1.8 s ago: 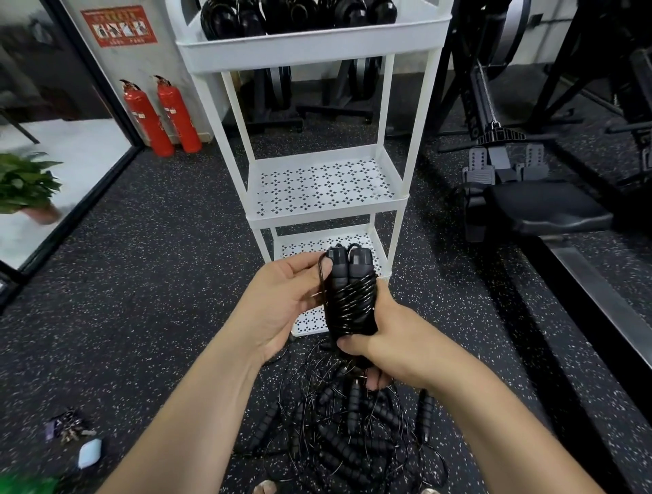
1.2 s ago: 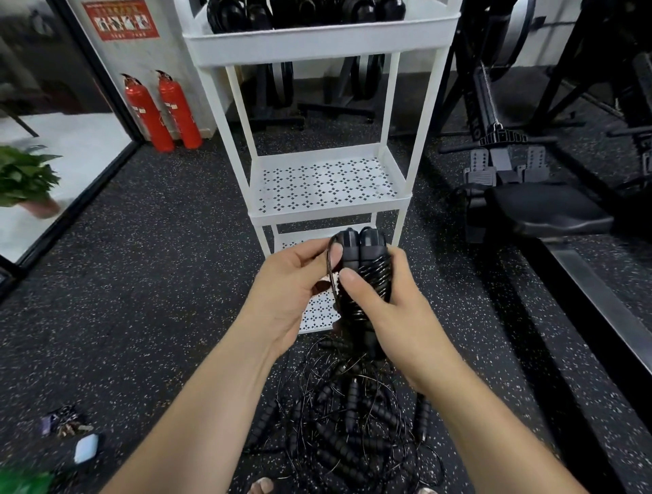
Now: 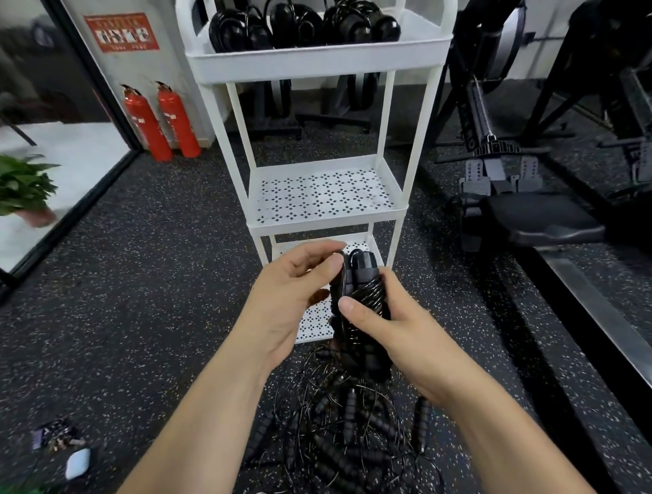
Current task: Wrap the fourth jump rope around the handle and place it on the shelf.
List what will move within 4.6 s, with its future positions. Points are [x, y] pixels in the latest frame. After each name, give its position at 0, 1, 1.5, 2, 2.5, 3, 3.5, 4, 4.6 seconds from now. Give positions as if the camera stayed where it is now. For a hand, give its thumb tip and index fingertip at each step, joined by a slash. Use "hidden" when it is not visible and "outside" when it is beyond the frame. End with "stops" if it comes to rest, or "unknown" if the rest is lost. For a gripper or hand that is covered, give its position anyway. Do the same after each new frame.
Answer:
black jump rope with foam handles: [361, 308] [360, 311] [370, 289] [390, 147] outside [384, 11] [389, 14] [405, 17] [405, 17]
left hand: [337, 264]/[340, 249] [341, 247]/[364, 247] [353, 255]/[357, 234] [370, 117]/[348, 94] outside [383, 29]/[370, 28] [348, 12]/[373, 14] [341, 35]/[365, 32] [332, 322]/[338, 324]
right hand: [344, 297]/[351, 276] [340, 305]/[351, 277] [372, 268]/[366, 271] [371, 178]/[415, 121] outside [374, 2]/outside [405, 1]/outside [426, 42]/[428, 34] [392, 323]/[391, 320]

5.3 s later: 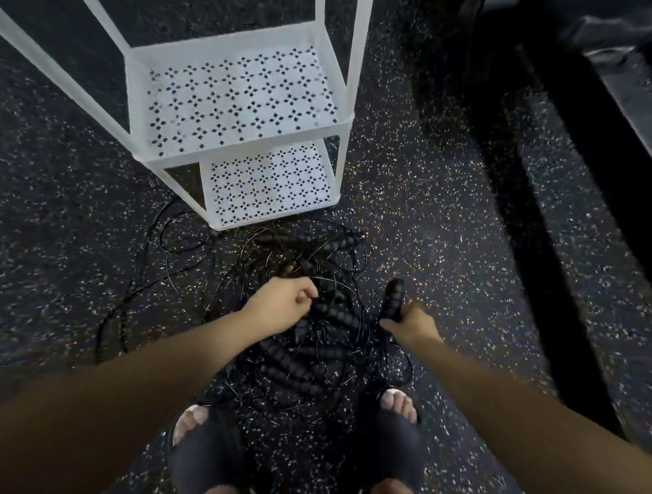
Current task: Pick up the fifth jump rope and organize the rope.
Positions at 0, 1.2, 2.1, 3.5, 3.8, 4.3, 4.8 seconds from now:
left hand: [307, 300]/[316, 298] [193, 147]/[209, 186] unknown

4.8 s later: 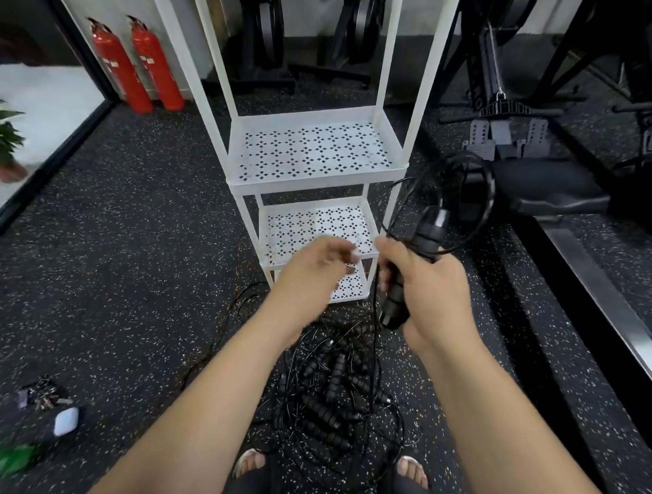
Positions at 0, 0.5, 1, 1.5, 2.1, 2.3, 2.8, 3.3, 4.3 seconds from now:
black jump rope with foam handles: [413, 267] [478, 252] [425, 283] [374, 303] [451, 257] [493, 254] [434, 277] [379, 300] [478, 253]
left hand: [344, 263]/[354, 246] [419, 343]/[407, 325] [373, 251]/[386, 252] [352, 217]/[360, 218] [411, 278]/[416, 300] [386, 310]/[389, 317] [369, 241]/[384, 243] [348, 202]/[348, 206] [396, 348]/[393, 298]
right hand: [374, 244]/[386, 251] [461, 207]/[475, 220] [390, 254]/[403, 251] [337, 288]/[348, 290] [419, 224]/[430, 228] [476, 210]/[484, 217] [403, 240]/[403, 241] [341, 292]/[351, 291] [460, 211]/[467, 216]

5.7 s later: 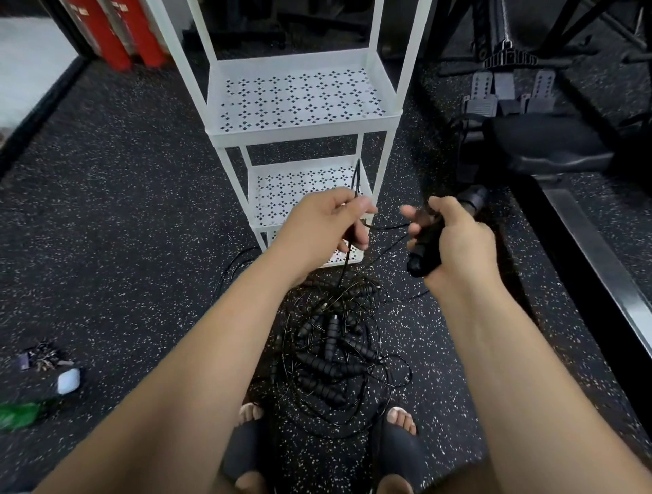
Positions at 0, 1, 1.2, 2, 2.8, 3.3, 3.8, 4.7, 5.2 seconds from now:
black jump rope with foam handles: [438, 232] [398, 241] [425, 212] [453, 206] [386, 243] [375, 242] [432, 201] [429, 218] [399, 230]
left hand: [361, 200]/[372, 212] [359, 220]/[364, 242] [368, 309]/[367, 292] [337, 318]/[341, 320] [354, 192]/[352, 201] [344, 163]/[347, 184] [388, 314]/[404, 310] [374, 224]/[373, 238] [347, 176]/[350, 196]
right hand: [428, 205]/[433, 207] [365, 215]/[371, 215] [390, 194]/[402, 195] [426, 175]/[438, 180] [354, 228]/[358, 227] [342, 233]/[354, 232] [398, 182]/[414, 185] [401, 191]/[410, 196] [364, 213]/[367, 211]

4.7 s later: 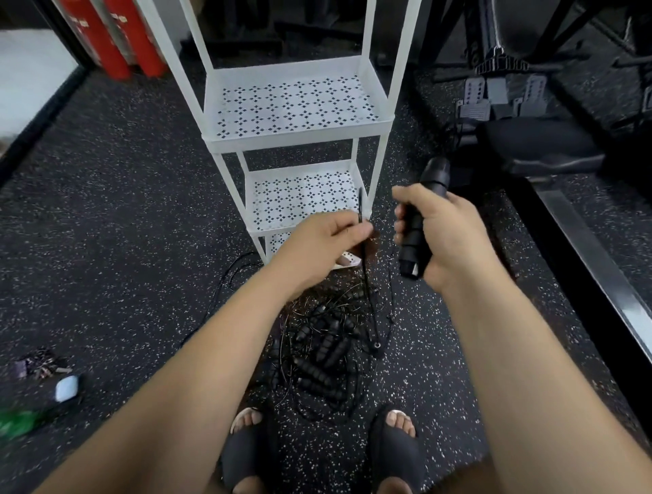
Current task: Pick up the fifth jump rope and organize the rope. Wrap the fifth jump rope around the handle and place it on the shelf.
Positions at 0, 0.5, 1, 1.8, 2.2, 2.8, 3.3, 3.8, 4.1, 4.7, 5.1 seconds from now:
black jump rope with foam handles: [421, 219] [391, 232] [361, 242] [395, 214] [423, 201] [368, 232] [332, 215] [325, 213] [330, 224] [325, 213] [316, 179]
left hand: [367, 226]/[367, 240] [340, 180]/[343, 199] [310, 144]/[324, 159] [329, 309]/[357, 280] [354, 313]/[356, 292] [337, 208]/[337, 184] [318, 175]/[317, 147] [308, 181]/[314, 158] [302, 154]/[296, 119] [269, 138]/[264, 188] [273, 168]/[287, 182]
right hand: [393, 193]/[402, 198] [357, 215]/[360, 214] [324, 232]/[333, 227] [352, 193]/[367, 196] [383, 176]/[400, 183] [397, 163]/[363, 192] [336, 176]/[320, 168] [287, 230]/[302, 181] [320, 275]/[304, 205] [326, 268]/[329, 241] [303, 242]/[299, 202]

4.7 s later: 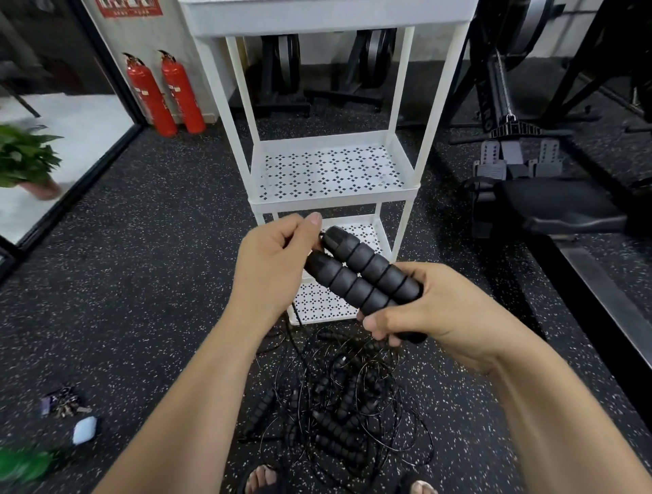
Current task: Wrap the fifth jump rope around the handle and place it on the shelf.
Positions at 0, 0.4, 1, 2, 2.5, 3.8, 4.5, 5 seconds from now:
black jump rope with foam handles: [364, 280] [358, 250] [410, 227] [351, 362] [400, 234] [368, 304] [402, 254] [365, 335]
left hand: [317, 214]/[309, 254] [316, 236]/[328, 249] [374, 269]/[377, 297] [369, 324]/[357, 303] [363, 255]/[384, 281] [336, 267]/[351, 277] [380, 272]/[372, 294] [350, 277]/[336, 276]
right hand: [366, 333]/[367, 306] [348, 311]/[346, 275] [389, 265]/[400, 244] [393, 408]/[365, 377] [388, 279]/[414, 245] [397, 365]/[388, 313] [396, 293]/[420, 257] [400, 383]/[388, 331]

